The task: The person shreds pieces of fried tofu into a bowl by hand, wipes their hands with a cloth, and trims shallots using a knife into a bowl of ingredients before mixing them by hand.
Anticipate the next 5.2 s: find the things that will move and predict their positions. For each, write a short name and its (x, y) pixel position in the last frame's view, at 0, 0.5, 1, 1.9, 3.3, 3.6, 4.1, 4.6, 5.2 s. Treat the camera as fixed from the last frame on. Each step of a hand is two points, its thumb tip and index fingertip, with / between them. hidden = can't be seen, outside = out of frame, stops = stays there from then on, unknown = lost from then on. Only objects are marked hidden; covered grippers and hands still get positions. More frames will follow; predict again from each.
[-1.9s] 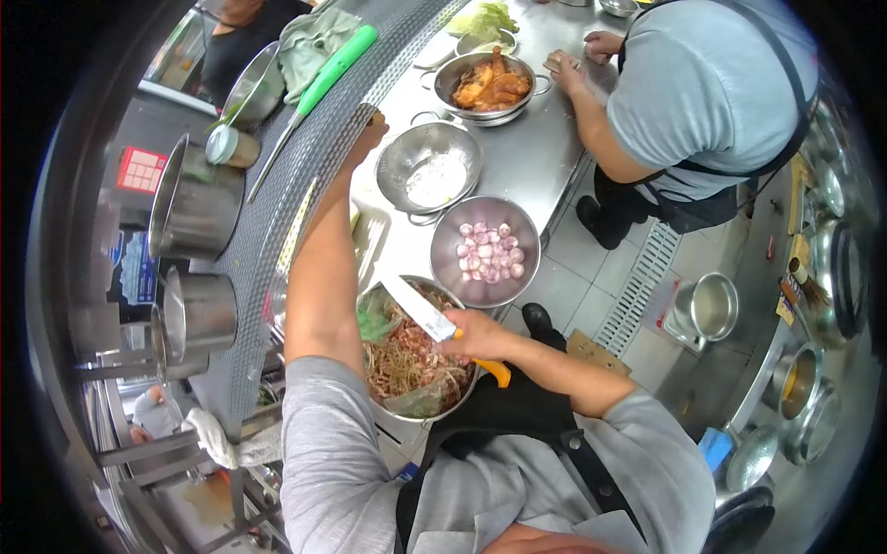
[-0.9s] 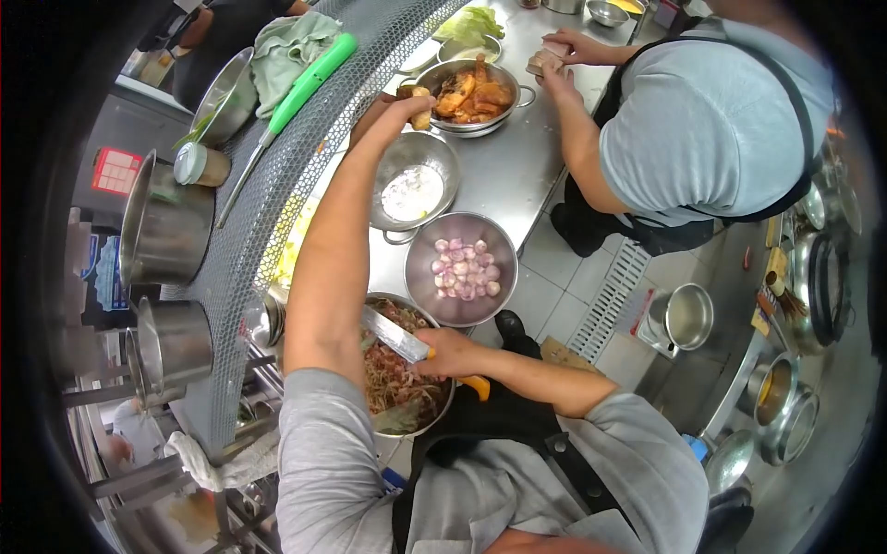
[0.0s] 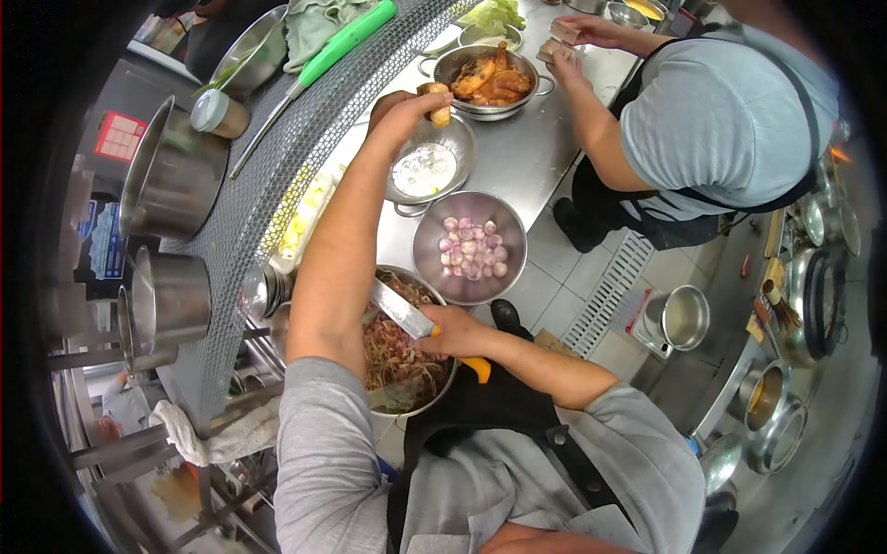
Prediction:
knife with orange handle: (419, 324) (420, 325) (413, 322) (423, 343) (575, 439) (531, 464) (469, 484) (456, 417) (402, 377)
fried tofu piece: (437, 104) (417, 122) (293, 269) (281, 336) stops
shallot: hidden hidden hidden hidden (495, 465) (435, 482) (395, 491) (371, 458) (371, 406)
left hand: (445, 91)/(429, 106) (409, 120)/(405, 123) (273, 276)/(271, 268) (314, 345)/(298, 340) (501, 464)/(494, 457) (444, 480)/(435, 472) (392, 486)/(389, 477) (372, 458)/(362, 439) (364, 418)/(355, 392)
right hand: (413, 343)/(411, 324) (410, 346)/(405, 323) (409, 343)/(406, 328) (418, 361)/(418, 329) (566, 460)/(568, 438) (521, 479)/(525, 461) (464, 497)/(465, 480) (452, 437)/(451, 417) (407, 403)/(401, 376)

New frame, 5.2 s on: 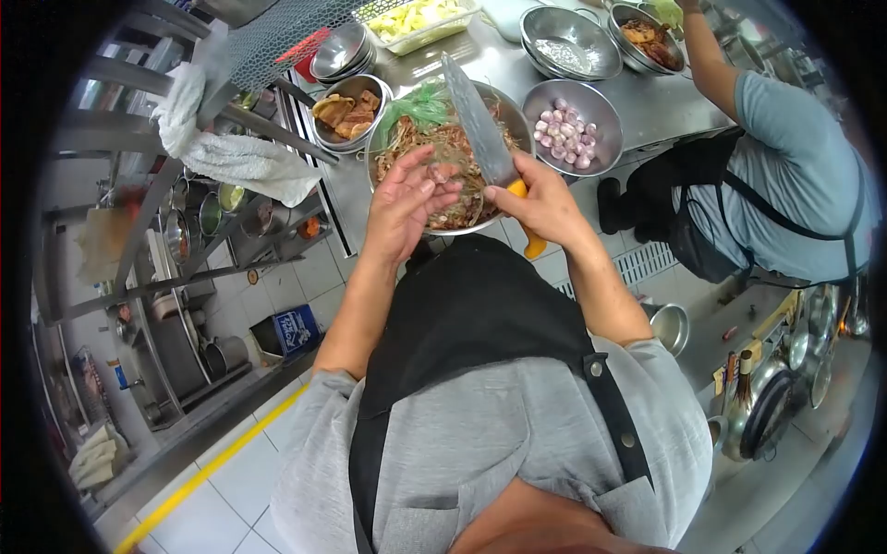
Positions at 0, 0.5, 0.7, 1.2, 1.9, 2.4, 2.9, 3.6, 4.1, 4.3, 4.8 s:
knife with orange handle: (496, 163) (468, 146) (468, 145) (462, 150) (499, 153) (499, 153) (498, 152) (497, 153) (481, 145) (469, 131) (485, 133)
fried tofu piece: (331, 108) (331, 108) (331, 108) (331, 108) (336, 101) (324, 88) (339, 100) (331, 102) stops
left hand: (428, 179)/(432, 153) (448, 182)/(448, 158) (440, 181)/(440, 158) (439, 181)/(441, 176) (327, 104)/(318, 88) (326, 92)/(314, 87) (332, 96)/(329, 86) (336, 96)/(330, 89) (344, 102)/(337, 94) (344, 104)/(337, 97) (360, 114)/(350, 101)
right hand: (486, 189)/(488, 166) (455, 168)/(459, 150) (457, 167)/(460, 149) (452, 180)/(453, 149) (480, 177)/(484, 150) (481, 178)/(489, 147) (483, 178)/(489, 149) (482, 178)/(488, 146) (472, 162)/(484, 134) (470, 149)/(478, 120) (382, 110)/(378, 88)

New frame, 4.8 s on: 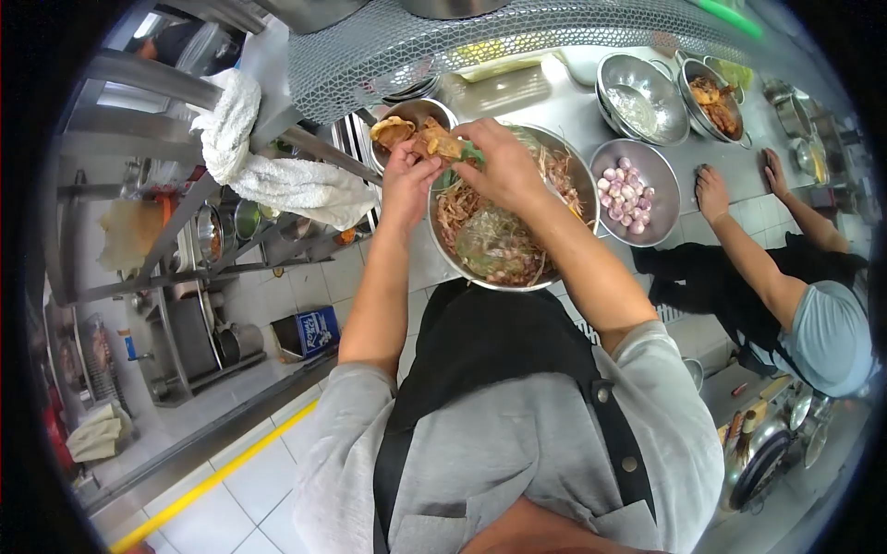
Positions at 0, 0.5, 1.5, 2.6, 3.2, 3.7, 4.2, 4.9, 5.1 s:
fried tofu piece: (391, 132) (391, 132) (391, 132) (391, 132) (391, 132) (405, 131) (419, 117) (468, 114) (495, 101)
fried tofu slice: (438, 141) (440, 144) (445, 150) (456, 178) (457, 177) (473, 162) (449, 147) (476, 125) (500, 111)
left hand: (431, 153)/(420, 136) (432, 158)/(430, 133) (446, 162)/(433, 136) (453, 190)/(440, 164) (446, 183)/(433, 146) (403, 135)/(383, 108) (415, 119)/(411, 102) (485, 135)/(471, 98) (504, 126)/(492, 79)
right hand: (459, 160)/(457, 134) (460, 133)/(459, 131) (464, 140)/(464, 134) (466, 188)/(464, 165) (471, 183)/(468, 165) (489, 168)/(486, 150) (472, 139)/(460, 125) (492, 123)/(482, 108) (513, 121)/(514, 77)

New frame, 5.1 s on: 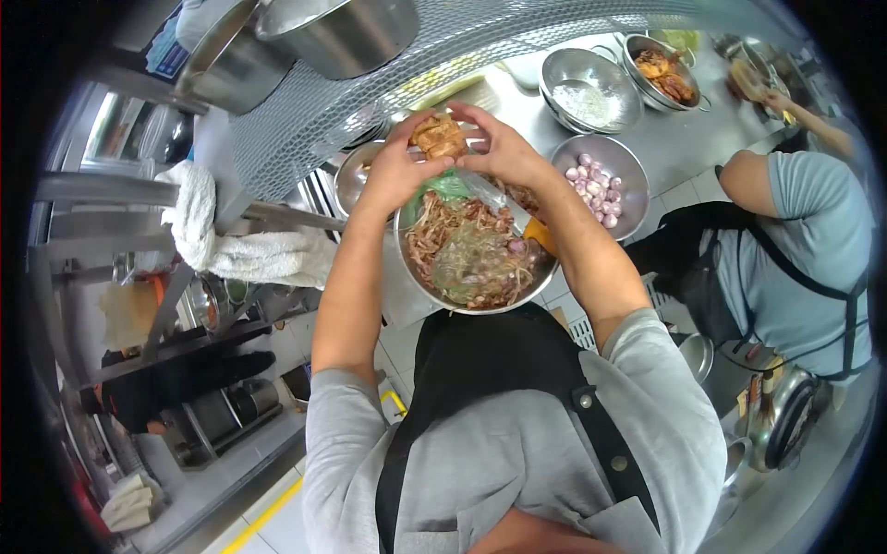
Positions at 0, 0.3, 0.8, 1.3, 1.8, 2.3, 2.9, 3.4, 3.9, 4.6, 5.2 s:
knife with orange handle: (520, 217) (520, 217) (520, 217) (520, 217) (520, 217) (520, 217) hidden hidden hidden (528, 230) (554, 242)
fried tofu piece: (435, 133) (481, 103) (552, 54) (452, 101) (469, 100) (446, 108) (340, 172) (340, 176) (338, 183) (370, 192) hidden
fried tofu slice: (442, 141) (490, 114) (557, 61) (445, 113) (468, 107) (446, 117) (340, 179) (340, 184) (343, 191) (378, 199) hidden
shallot: (517, 247) (517, 247) (517, 247) (517, 247) (517, 247) (517, 247) (517, 247) (517, 247) (517, 247) (517, 247) (483, 235)
left hand: (448, 156)/(428, 111) (475, 138)/(469, 80) (391, 229)/(381, 207) (375, 185)/(354, 174) (373, 186)/(362, 167) (369, 281)/(362, 282) (378, 328)/(368, 316) (370, 330)/(360, 318) (373, 334)/(367, 333) (492, 259)/(491, 240) (490, 244)/(489, 220)
right hand: (457, 148)/(449, 104) (478, 128)/(484, 83) (535, 69)/(558, 43) (453, 119)/(473, 83) (460, 123)/(485, 88) (439, 130)/(459, 92) (365, 176)/(358, 147) (364, 182)/(369, 162) (370, 173)/(373, 145) (542, 247)/(538, 219) (551, 259)/(555, 244)

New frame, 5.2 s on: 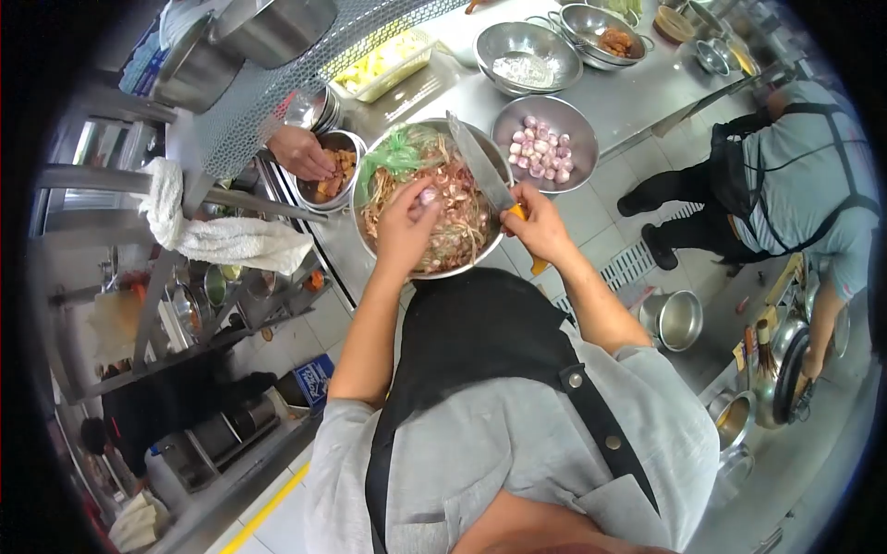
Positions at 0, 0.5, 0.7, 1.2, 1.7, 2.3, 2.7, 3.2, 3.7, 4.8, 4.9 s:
knife with orange handle: (499, 194) (479, 192) (464, 188) (456, 185) stops
shallot: (428, 197) (415, 206) (423, 205) (427, 205) (433, 212) (435, 215) (437, 217) (438, 215) (438, 217) (424, 215) (423, 211)
left hand: (432, 201)/(429, 179) (409, 211)/(403, 191) (412, 212)/(407, 193) (412, 209)/(417, 185) (420, 217)/(419, 190) (418, 217)/(422, 190) (419, 220)/(427, 196) (421, 217)/(431, 193) (424, 216)/(427, 198) (415, 208)/(417, 197) (407, 210)/(411, 195)
right hand: (499, 212)/(502, 198) (472, 208)/(476, 195) (457, 210)/(461, 199) (447, 208)/(449, 188) (445, 213)/(445, 193) (442, 214)/(441, 199) (438, 213)/(440, 206) (441, 211)/(442, 208) (448, 212)/(441, 197) (450, 214)/(456, 204) (450, 209)/(458, 198)

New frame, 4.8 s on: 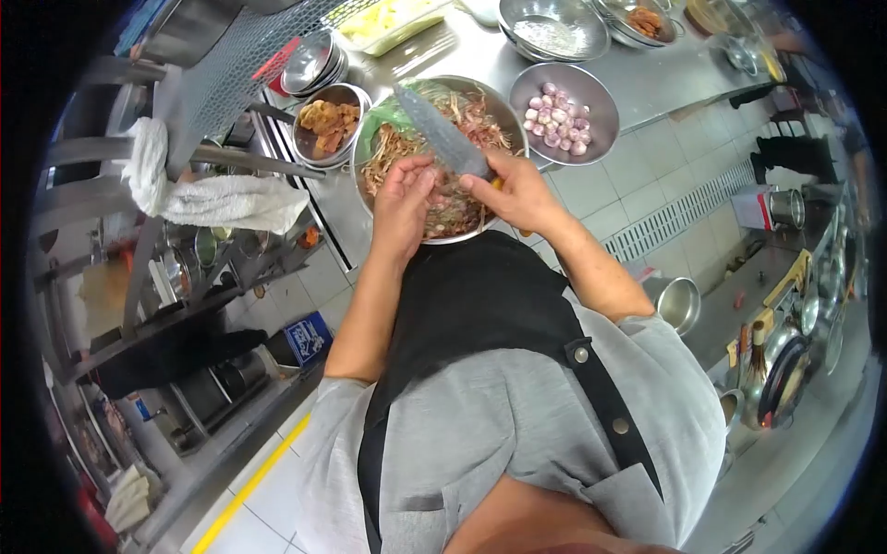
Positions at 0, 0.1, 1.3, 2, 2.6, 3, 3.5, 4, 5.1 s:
knife with orange handle: (468, 161) (468, 155) (455, 148) (445, 155) (480, 153) (497, 155) (455, 147) (401, 160) (326, 357)
shallot: (431, 177) (430, 173) (425, 167) (421, 170) (456, 82) hidden hidden hidden hidden
white cloth towel: (201, 198) (201, 198) (201, 198) (201, 198) (201, 198) (201, 198) (201, 198) (188, 203) (166, 329)
left hand: (424, 171)/(426, 159) (414, 171)/(419, 155) (415, 172)/(414, 151) (422, 171)/(418, 153) (456, 88)/(446, 69) (554, 86)/(558, 63) (348, 195)/(321, 186) (250, 226)/(250, 227) (232, 340)/(238, 318)
right hand: (462, 179)/(469, 169) (462, 174)/(471, 162) (449, 172)/(452, 151) (441, 173)/(445, 160) (468, 175)/(469, 139) (485, 177)/(490, 135) (463, 166)/(451, 120) (398, 186)/(380, 154) (249, 351)/(228, 324)

